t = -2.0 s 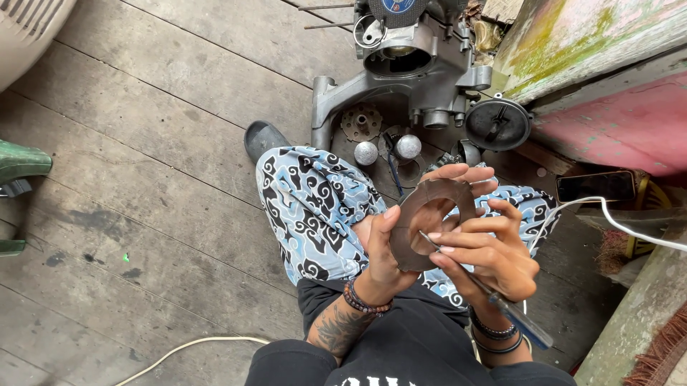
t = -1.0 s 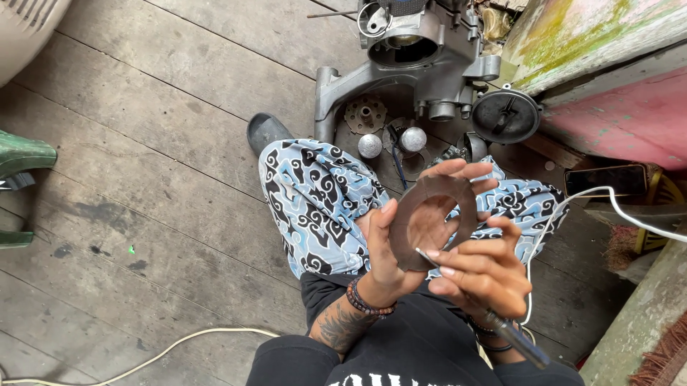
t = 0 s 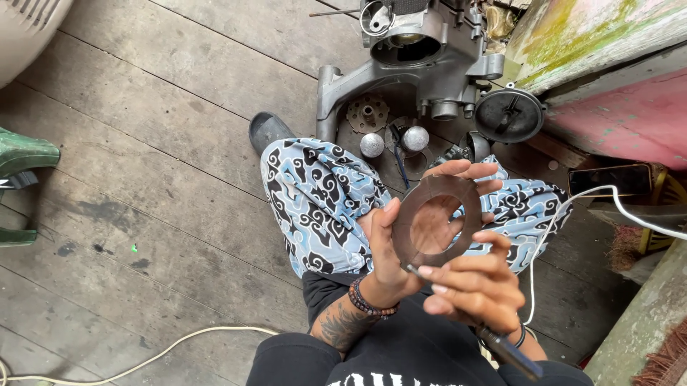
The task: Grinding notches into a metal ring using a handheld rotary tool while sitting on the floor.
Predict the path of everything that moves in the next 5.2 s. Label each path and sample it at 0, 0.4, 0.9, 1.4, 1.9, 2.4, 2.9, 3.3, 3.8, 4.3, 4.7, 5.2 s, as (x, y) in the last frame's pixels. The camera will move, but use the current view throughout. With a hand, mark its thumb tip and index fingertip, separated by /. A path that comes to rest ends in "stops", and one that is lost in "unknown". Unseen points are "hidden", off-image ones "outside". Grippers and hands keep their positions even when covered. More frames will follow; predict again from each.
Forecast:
flat dark metal ring: (437, 223) (436, 221) (435, 223) (434, 221) (431, 221) (434, 229) (424, 223) (420, 222) (406, 216) (411, 218) (407, 218) (432, 251)
thin metal file with blue handle: (477, 325) (483, 316) (473, 327) (475, 325) (480, 315) (563, 297) (494, 311) (488, 310) (477, 313) (477, 312) (479, 319) (531, 307)
left hand: (394, 203)/(467, 165) (394, 202)/(465, 164) (391, 202)/(463, 165) (391, 201)/(460, 164) (387, 204)/(458, 165) (379, 201)/(462, 167) (371, 213)/(440, 168) (374, 222)/(432, 171) (358, 218)/(414, 165) (359, 219)/(420, 164) (352, 216)/(412, 166) (386, 279)/(417, 193)
right hand: (428, 298)/(437, 289) (428, 288)/(438, 286) (423, 294)/(434, 291) (423, 293)/(434, 291) (424, 289)/(434, 292) (547, 288)/(536, 266) (475, 303)/(457, 284) (466, 294)/(454, 280) (456, 292)/(445, 282) (454, 295)/(445, 281) (462, 308)/(449, 292) (501, 277)/(518, 270)

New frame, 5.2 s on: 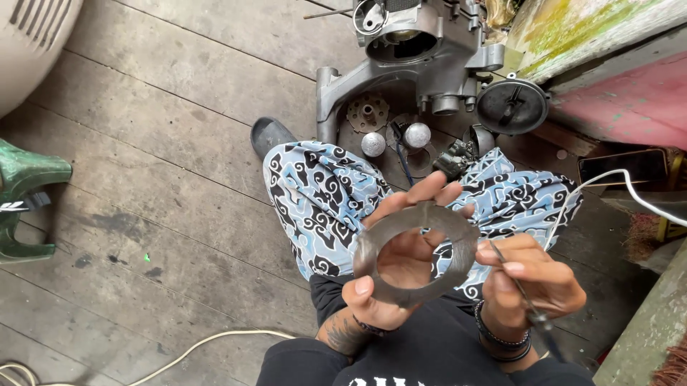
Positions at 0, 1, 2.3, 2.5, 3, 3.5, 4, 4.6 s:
flat dark metal ring: (416, 255) (425, 285) (430, 304) (426, 295) (429, 284) (432, 284) (439, 287) (439, 279)
thin metal file with blue handle: (528, 306) (512, 326) (537, 304) (541, 320) (522, 327) (538, 321) (534, 320) (540, 316)
left hand: (373, 285)/(398, 198) (382, 314)/(407, 261) (383, 339)/(421, 303) (379, 327)/(412, 283) (420, 316)/(419, 269) (395, 317)/(425, 269) (394, 323)/(428, 276) (402, 313)/(426, 263)
right hand: (497, 276)/(513, 269) (489, 308)/(516, 309) (513, 272)/(528, 273) (530, 291)/(555, 299) (484, 303)/(507, 305) (508, 290)/(531, 295) (511, 307)/(531, 307) (507, 291)/(528, 297)

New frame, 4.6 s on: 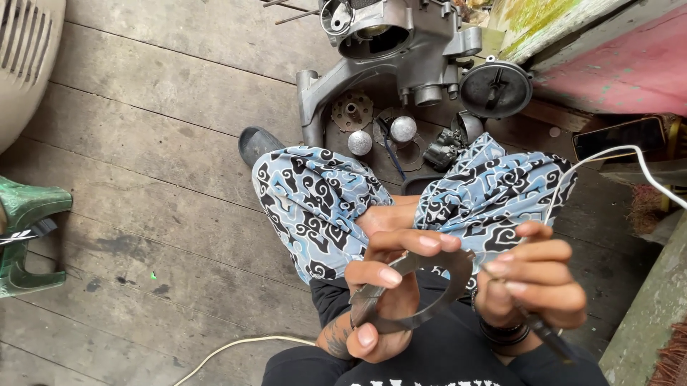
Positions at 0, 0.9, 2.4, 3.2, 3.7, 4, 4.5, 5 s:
flat dark metal ring: (413, 289) (428, 290) (422, 287) (422, 286) (428, 283) (424, 279) (428, 278) (433, 275)
thin metal file with blue handle: (526, 315) (519, 315) (503, 324) (501, 311) (481, 342) (469, 338) (474, 336) (473, 332)
left hand: (380, 326)/(398, 275) (416, 321)/(451, 242) (440, 310)/(447, 245) (454, 300)/(446, 244) (413, 326)/(450, 243) (408, 330)/(453, 236) (419, 326)/(463, 234) (439, 307)/(468, 229)
right hand: (491, 291)/(513, 296) (488, 284)/(515, 286) (478, 276)/(511, 288) (481, 268)/(512, 282) (452, 304)/(486, 318) (442, 307)/(474, 320) (447, 303)/(481, 316) (452, 299)/(482, 311)

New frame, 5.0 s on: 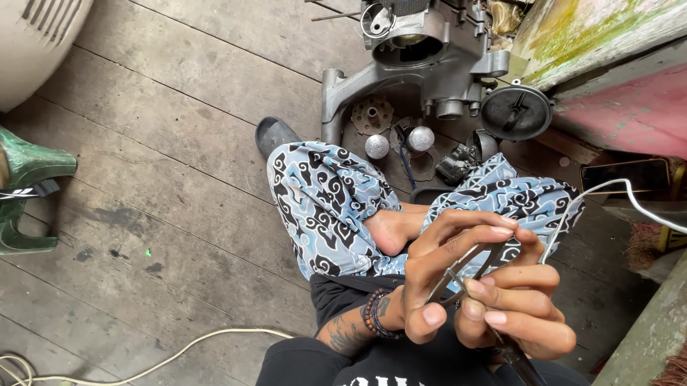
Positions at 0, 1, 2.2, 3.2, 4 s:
left hand: (470, 302)/(504, 230) (459, 295)/(496, 225) (435, 299)/(490, 224) (444, 315)/(498, 227) (435, 313)/(492, 223)

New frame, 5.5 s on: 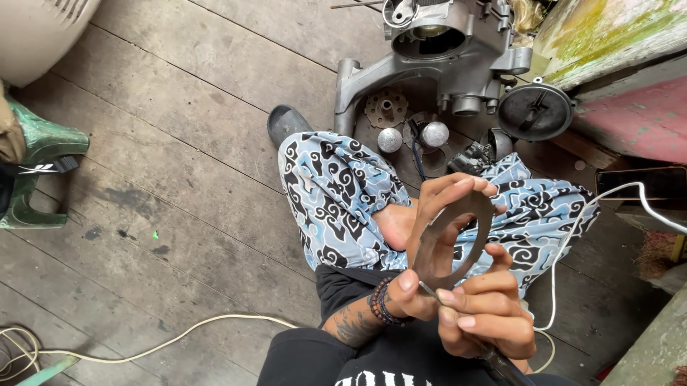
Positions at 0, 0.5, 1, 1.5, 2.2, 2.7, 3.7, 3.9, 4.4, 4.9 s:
flat dark metal ring: (453, 241) (436, 243) (431, 236) (367, 212) (368, 197) (389, 183) (406, 199) (407, 196) (413, 197) (433, 205)
thin metal file with blue handle: (476, 339) (478, 336) (495, 331) (438, 161) hidden hidden hidden hidden hidden hidden
small blue-handled brush: (416, 151) (416, 151) (416, 151) (416, 151) (422, 141) (431, 138) (447, 241) (467, 226) (486, 208) (456, 252)
left hand: (426, 269)/(470, 185) (414, 272)/(439, 196) (402, 275)/(437, 189) (326, 242)/(352, 154) (318, 220)/(354, 143) (338, 193)/(383, 124) (373, 217)/(407, 154) (372, 218)/(406, 153) (362, 201)/(409, 148) (408, 215)/(454, 154)
right hand: (446, 306)/(470, 320) (442, 307)/(469, 320) (450, 280)/(475, 291) (429, 178)/(437, 178) (417, 173)/(417, 164) (436, 179)/(449, 168) (450, 240)/(448, 253) (455, 236)/(451, 251) (485, 223)/(464, 223) (442, 255)/(454, 268)

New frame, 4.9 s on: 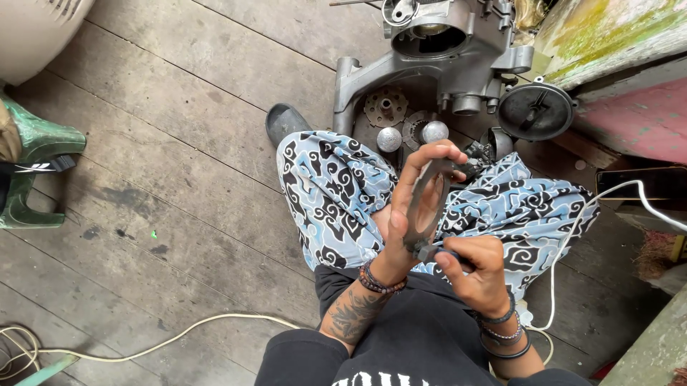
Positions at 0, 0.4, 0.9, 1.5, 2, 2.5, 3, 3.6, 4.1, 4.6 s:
flat dark metal ring: (428, 205) (426, 213) (429, 219) (429, 215) (416, 213) (417, 210) (439, 209) (409, 197) (384, 183) (377, 179)
small blue-handled brush: (448, 255) (440, 262) (447, 249) (443, 248) (445, 238) (483, 203) (472, 216) (477, 141) (452, 142) (443, 152)
left hand: (403, 216)/(450, 153) (409, 202)/(460, 155) (421, 212)/(467, 161) (417, 209)/(465, 155) (392, 205)/(446, 160) (385, 222)/(431, 151) (415, 243)/(459, 176) (390, 220)/(428, 149) (343, 188)/(389, 123) (332, 182)/(381, 120)
right hand: (438, 254)/(451, 267) (427, 262)/(430, 269) (440, 246)/(449, 269) (434, 254)/(441, 270) (435, 242)/(440, 250) (472, 203)/(477, 225) (462, 213)/(464, 231) (479, 146)/(474, 179) (442, 156)/(458, 143) (416, 167)/(423, 160)

